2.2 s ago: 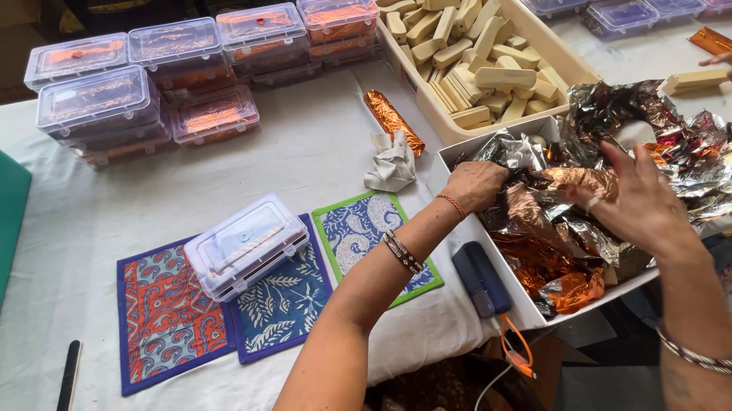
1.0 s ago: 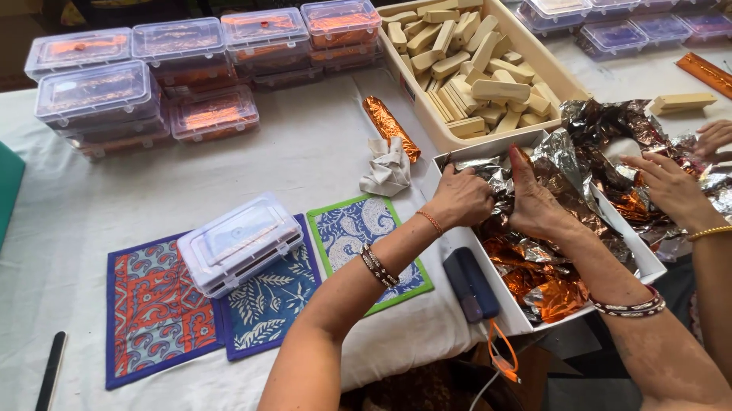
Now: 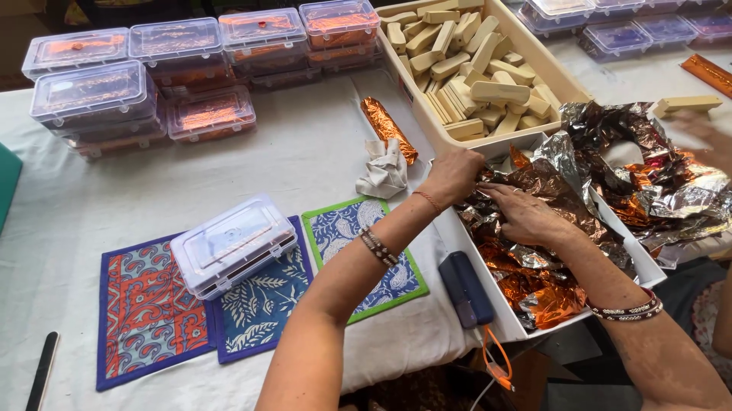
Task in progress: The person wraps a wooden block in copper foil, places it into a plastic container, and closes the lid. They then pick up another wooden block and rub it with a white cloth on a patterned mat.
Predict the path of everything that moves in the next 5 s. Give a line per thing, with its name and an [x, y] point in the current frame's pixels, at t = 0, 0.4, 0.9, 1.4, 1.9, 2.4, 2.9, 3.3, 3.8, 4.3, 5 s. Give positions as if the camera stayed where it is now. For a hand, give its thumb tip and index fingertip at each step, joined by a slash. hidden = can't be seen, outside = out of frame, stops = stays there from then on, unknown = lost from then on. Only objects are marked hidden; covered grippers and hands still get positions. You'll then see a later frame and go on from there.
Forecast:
smooth white oval stone: hidden hidden hidden hidden hidden hidden [501, 156] [499, 182] [505, 208] [496, 195] [492, 226]
left hand: [470, 178]/[472, 177] [470, 181]/[469, 182] [477, 184]/[469, 185] [466, 194]/[464, 186] [479, 190]/[467, 176] [476, 187]/[465, 179] [498, 172]/[495, 141] [500, 196]/[494, 167] [507, 229]/[507, 200] [475, 208]/[458, 202] [460, 204]/[462, 200]
right hand: [508, 227]/[481, 184] [505, 228]/[481, 186] [504, 224]/[484, 190] [510, 222]/[483, 187] [511, 220]/[485, 190] [517, 218]/[490, 193] [508, 206]/[503, 188] [509, 208]/[505, 170] [508, 222]/[498, 178] [500, 197]/[503, 187] [494, 251]/[489, 202]

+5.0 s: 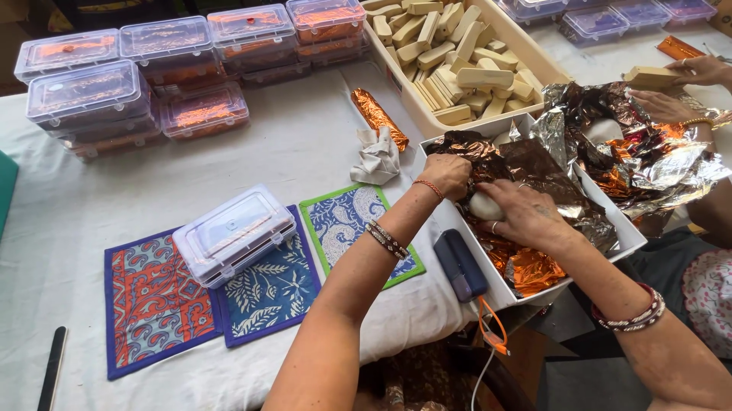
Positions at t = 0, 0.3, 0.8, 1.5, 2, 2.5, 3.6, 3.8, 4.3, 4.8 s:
clear plastic container with hinged lid: [233, 235] [233, 235] [233, 235] [233, 235] [233, 235] [233, 235] [234, 229] [232, 226] [215, 212] [230, 187]
smooth white oval stone: [486, 205] [521, 166] [490, 185] [501, 178] stops
left hand: [454, 186]/[456, 183] [454, 185]/[455, 183] [466, 186]/[463, 180] [464, 173]/[466, 162] [440, 233]/[441, 202] [269, 232]/[267, 215] [217, 206]/[178, 201] [219, 207]/[192, 194] [185, 198]/[166, 187] [219, 194]/[195, 190]
right hand: [490, 229]/[483, 181] [498, 196]/[510, 152] [486, 204]/[487, 162] [466, 163]/[459, 164] [472, 168]/[461, 153] [477, 152]/[474, 142] [264, 191]/[276, 169] [266, 189]/[275, 167] [271, 178]/[272, 161] [285, 163]/[286, 154]

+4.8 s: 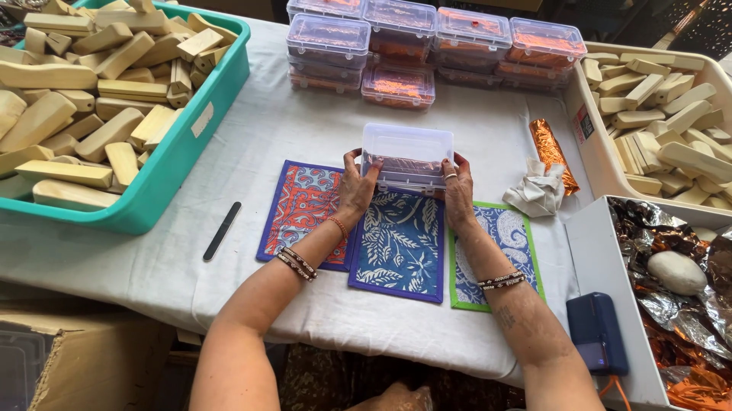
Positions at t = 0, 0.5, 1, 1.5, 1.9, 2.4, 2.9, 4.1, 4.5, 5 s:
clear plastic container with hinged lid: [407, 158] [429, 158] [428, 165] [415, 177] [416, 180] [416, 163] [423, 166] [424, 172] [419, 148] [419, 148]
crumpled white cloth: [535, 191] [535, 191] [535, 191] [535, 191] [535, 191] [535, 191] [535, 191] [551, 214] [539, 201] [539, 201]
left hand: [379, 160]/[359, 148] [411, 191]/[376, 136] [406, 183]/[384, 150] [379, 156]/[363, 153] [376, 157]/[370, 154] [384, 171]/[378, 135] [387, 171]/[379, 167] [386, 164]/[377, 145] [378, 156]/[365, 136] [387, 160]/[384, 145]
right hand: [448, 159]/[448, 152] [473, 161]/[461, 167] [473, 159]/[471, 151] [446, 169]/[474, 151] [443, 174]/[449, 167] [409, 186]/[413, 167] [408, 187]/[414, 173] [537, 197]/[547, 194] [550, 156]/[549, 160] [541, 160]/[566, 145]

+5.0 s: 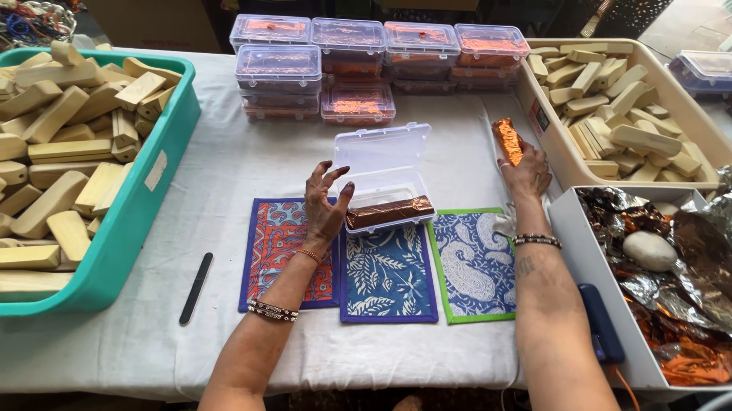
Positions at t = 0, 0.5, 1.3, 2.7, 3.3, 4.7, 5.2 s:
block wrapped in copper foil: [510, 146] [518, 117] [401, 221] [375, 196] [382, 197] [380, 191] [377, 192]
left hand: [354, 186]/[349, 172] [352, 188]/[342, 168] [395, 229]/[385, 172] [359, 191]/[360, 181] [363, 194]/[363, 180] [348, 194]/[346, 195] [348, 198]/[340, 191]
right hand: [503, 160]/[524, 143] [522, 130]/[521, 119] [424, 216]/[402, 207] [403, 218]/[398, 187] [417, 199]/[414, 184] [409, 184]/[406, 178] [407, 187]/[409, 185]

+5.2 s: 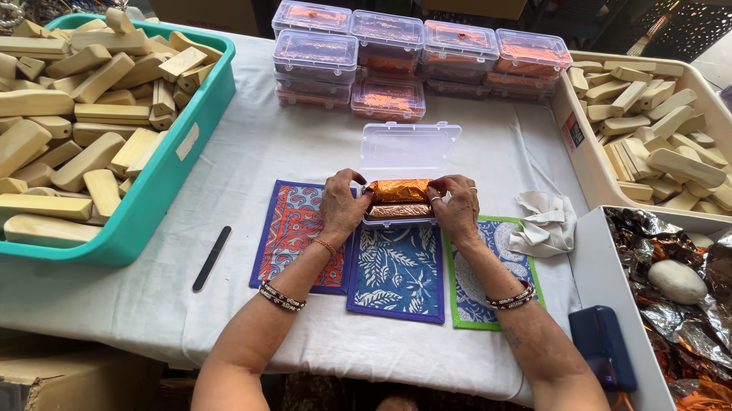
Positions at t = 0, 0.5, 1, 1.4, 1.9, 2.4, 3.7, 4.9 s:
clear plastic container with hinged lid: [403, 191] [403, 191] [406, 192] [408, 197] [406, 197] [404, 184] [399, 171] [389, 172]
block wrapped in copper foil: [400, 191] [401, 190] [402, 190] [405, 187] [404, 188] [404, 169] [400, 162] [394, 160]
left hand: [371, 193]/[364, 185] [373, 193]/[364, 185] [339, 166]/[354, 152] [372, 187]/[375, 170] [377, 200]/[365, 164] [379, 189]/[355, 152] [386, 193]/[369, 159] [366, 179]/[366, 165]
right hand: [430, 189]/[434, 188] [434, 183]/[437, 184] [473, 173]/[459, 157] [455, 177]/[446, 173] [444, 186]/[448, 184] [443, 179]/[449, 155] [434, 180]/[449, 152] [416, 198]/[435, 159]

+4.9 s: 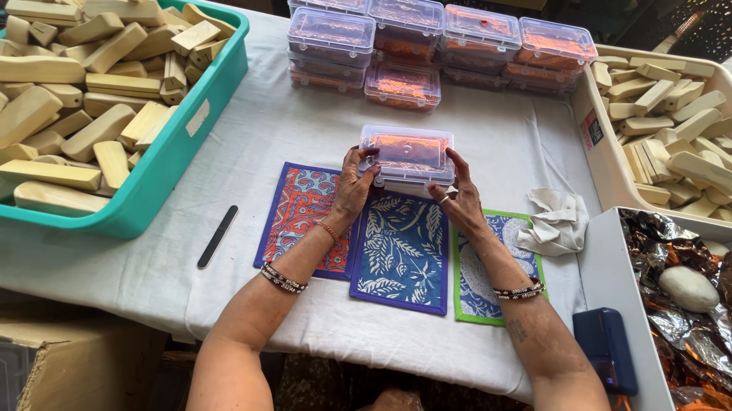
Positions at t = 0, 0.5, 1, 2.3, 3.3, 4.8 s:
clear plastic container with hinged lid: [407, 158] [403, 169] [402, 169] [404, 170] [404, 173] [409, 189]
block wrapped in copper foil: [408, 148] [402, 158] [402, 158] [408, 160] [408, 164] [410, 185]
left hand: [378, 166]/[379, 152] [378, 164]/[378, 157] [377, 155]/[365, 148] [367, 66]/[371, 60] [395, 138]/[385, 105] [380, 191]/[403, 165]
right hand: [428, 188]/[450, 149] [416, 205]/[426, 163] [417, 205]/[420, 170] [418, 206]/[424, 172] [419, 205]/[422, 172] [428, 201]/[432, 173]

